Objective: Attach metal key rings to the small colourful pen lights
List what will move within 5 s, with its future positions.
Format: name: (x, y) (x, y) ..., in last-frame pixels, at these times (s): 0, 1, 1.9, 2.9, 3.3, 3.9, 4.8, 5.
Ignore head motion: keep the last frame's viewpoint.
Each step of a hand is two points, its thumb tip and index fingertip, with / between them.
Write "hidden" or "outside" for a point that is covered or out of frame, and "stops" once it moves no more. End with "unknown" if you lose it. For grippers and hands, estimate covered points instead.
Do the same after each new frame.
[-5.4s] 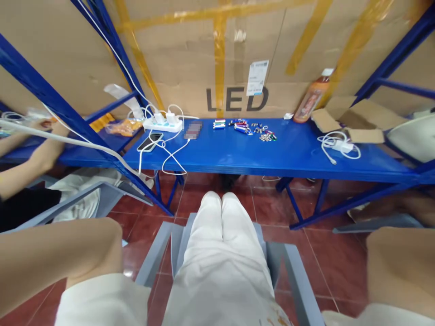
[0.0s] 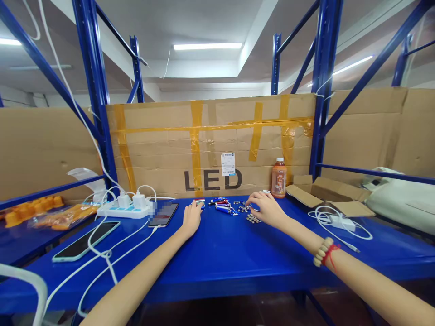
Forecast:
small blue pen light: hidden hidden hidden (218, 208) (218, 206) (218, 208) (230, 214) (231, 215)
left hand: (200, 209)/(202, 206) (197, 205)/(201, 205) (200, 201)/(206, 196) (221, 208)/(222, 206) (220, 208)/(224, 205) (220, 209)/(221, 205) (231, 215)/(231, 215) (232, 217)/(233, 215)
right hand: (252, 209)/(247, 208) (236, 203)/(237, 204) (237, 204)/(241, 206) (222, 202)/(222, 203) (220, 205)/(221, 206) (225, 196)/(224, 204) (236, 206)/(237, 199) (235, 206)/(237, 201)

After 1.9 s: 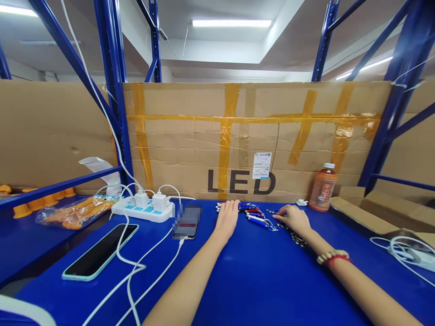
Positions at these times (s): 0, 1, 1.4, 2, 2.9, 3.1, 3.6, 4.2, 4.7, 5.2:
small blue pen light: hidden (260, 222) (260, 219) (259, 222) (284, 237) (285, 238) (263, 226) (269, 229) (256, 218) (259, 218)
left hand: (233, 209)/(238, 202) (263, 222)/(262, 220) (263, 223)/(266, 219) (263, 224)/(262, 218) (289, 241)/(284, 238) (290, 242)/(286, 237) (273, 230)/(271, 226) (274, 232)/(275, 229) (258, 221)/(259, 212) (260, 221)/(262, 216)
right hand: (274, 215)/(278, 217) (266, 217)/(265, 217) (263, 219)/(263, 220) (272, 209)/(266, 217) (275, 219)/(274, 208) (274, 218)/(274, 210) (283, 223)/(277, 218) (284, 223)/(280, 224) (266, 214)/(264, 212) (264, 219)/(261, 217)

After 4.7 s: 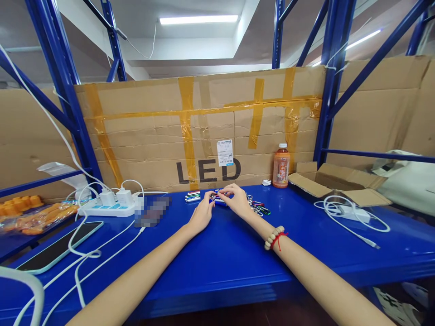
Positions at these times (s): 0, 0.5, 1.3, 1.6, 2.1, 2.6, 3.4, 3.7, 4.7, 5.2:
small blue pen light: (212, 199) (214, 198) (215, 201) (217, 203) (218, 203) (222, 206) (212, 203) stops
left hand: (214, 201)/(216, 193) (214, 200)/(218, 196) (216, 202)/(220, 198) (219, 204)/(221, 200) (220, 206)/(223, 198) (223, 209)/(228, 204) (217, 206)/(215, 203) (215, 205)/(215, 202) stops
right hand: (220, 193)/(219, 193) (216, 198)/(216, 197) (237, 192)/(234, 191) (241, 196)/(237, 191) (239, 200)/(235, 194) (236, 201)/(235, 202) (217, 198)/(217, 197) (214, 203)/(216, 203) (251, 200)/(251, 198) (249, 203)/(247, 198)

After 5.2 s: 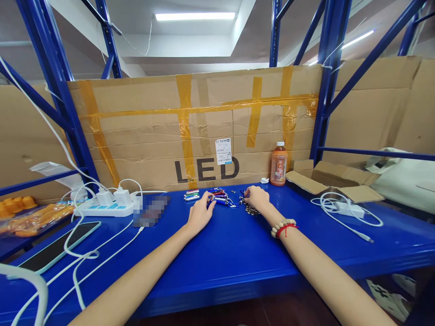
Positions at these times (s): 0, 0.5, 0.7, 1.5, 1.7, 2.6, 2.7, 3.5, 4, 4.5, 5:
small metal key ring: (244, 197) (243, 196) (242, 194) (217, 193) (216, 194) (216, 196) (216, 197) (218, 191) (216, 190) (216, 193) (217, 194)
right hand: (247, 200)/(245, 196) (246, 200)/(245, 196) (245, 196)/(244, 192) (219, 191)/(218, 187) (217, 195)/(215, 191) (217, 200)/(215, 195) (217, 200)/(215, 195) (220, 191)/(216, 187) (220, 190)/(216, 186) (217, 193)/(214, 190) (220, 196)/(217, 194)

